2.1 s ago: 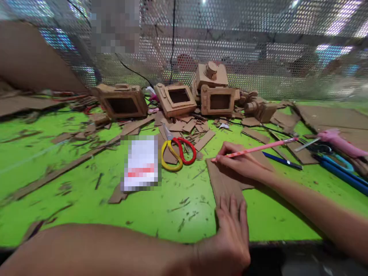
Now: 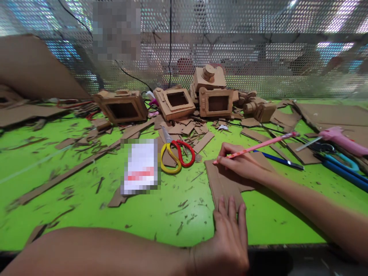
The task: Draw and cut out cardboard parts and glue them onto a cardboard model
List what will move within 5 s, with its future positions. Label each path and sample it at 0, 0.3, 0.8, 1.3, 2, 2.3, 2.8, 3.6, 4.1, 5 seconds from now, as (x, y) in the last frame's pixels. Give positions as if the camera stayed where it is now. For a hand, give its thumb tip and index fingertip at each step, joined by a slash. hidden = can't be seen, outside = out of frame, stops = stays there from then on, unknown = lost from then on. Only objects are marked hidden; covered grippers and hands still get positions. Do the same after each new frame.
pink pencil: (255, 148) (254, 147) (254, 145) (263, 140) (259, 135) (254, 133) (263, 132) (258, 137) (256, 139) (263, 141)
right hand: (216, 159)/(222, 162) (216, 159)/(222, 161) (218, 160)/(224, 159) (231, 134)/(234, 134) (218, 149)/(226, 150) (221, 152)/(232, 154) (222, 149)/(232, 151) (224, 156)/(230, 155) (224, 157)/(229, 156) (229, 145)/(234, 150)

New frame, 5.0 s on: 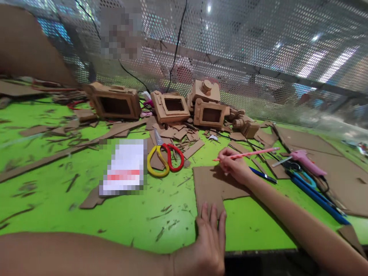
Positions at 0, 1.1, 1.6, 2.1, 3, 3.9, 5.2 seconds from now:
right hand: (217, 155)/(221, 160) (208, 163)/(213, 172) (209, 165)/(212, 172) (210, 165)/(219, 170) (210, 165)/(219, 170) (211, 167)/(219, 170) (212, 161)/(221, 166)

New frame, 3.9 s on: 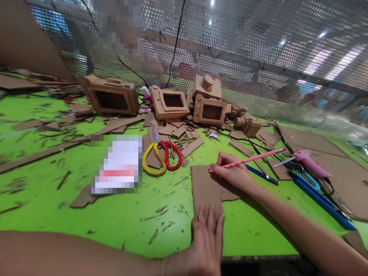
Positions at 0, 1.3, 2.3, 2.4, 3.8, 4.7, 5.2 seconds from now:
pink pencil: (248, 160) (250, 158) (250, 158) (250, 158) (251, 155) stops
right hand: (210, 165)/(218, 169) (211, 160)/(221, 165) (213, 162)/(221, 166) (212, 161)/(220, 166) (217, 164)/(223, 166) stops

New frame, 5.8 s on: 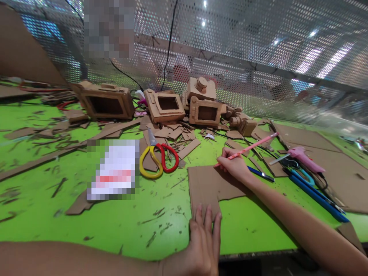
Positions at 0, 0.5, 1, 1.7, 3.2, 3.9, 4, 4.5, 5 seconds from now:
pink pencil: (246, 150) (244, 152) (245, 151) (245, 151) (245, 151) (246, 151) (248, 152) (257, 155) (256, 155)
right hand: (219, 161)/(225, 163) (216, 163)/(222, 165) (217, 163)/(224, 165) (218, 162)/(223, 164) (218, 162)/(225, 164) (218, 162)/(224, 164) (218, 160)/(225, 162) (224, 158)/(234, 163) (226, 161)/(234, 164)

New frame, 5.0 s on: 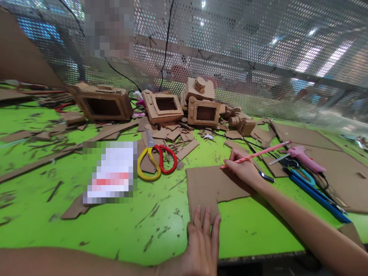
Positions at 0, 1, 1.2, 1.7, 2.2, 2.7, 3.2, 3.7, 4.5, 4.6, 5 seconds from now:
pink pencil: (255, 155) (256, 155) (256, 154) (257, 153) (263, 159) (253, 152) (259, 157) (254, 154) (257, 154) (260, 153) (261, 155)
right hand: (225, 161)/(233, 164) (225, 162)/(234, 164) (226, 162)/(234, 164) (228, 162)/(236, 164) (226, 151)/(233, 158) (222, 152)/(231, 169) (227, 148)/(230, 158) (220, 155)/(232, 163) (224, 151)/(235, 160) (231, 145)/(240, 156) (232, 147)/(244, 156)

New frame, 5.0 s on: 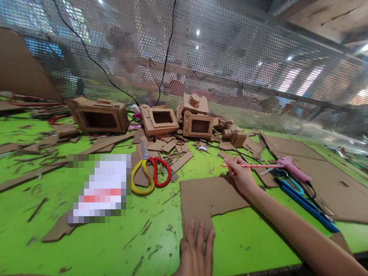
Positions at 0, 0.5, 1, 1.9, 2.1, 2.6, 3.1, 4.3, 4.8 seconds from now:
pink pencil: (251, 166) (245, 166) (243, 166) stops
right hand: (224, 158)/(236, 166) (215, 168)/(227, 174) (219, 175)/(228, 176) (219, 178)/(226, 178) stops

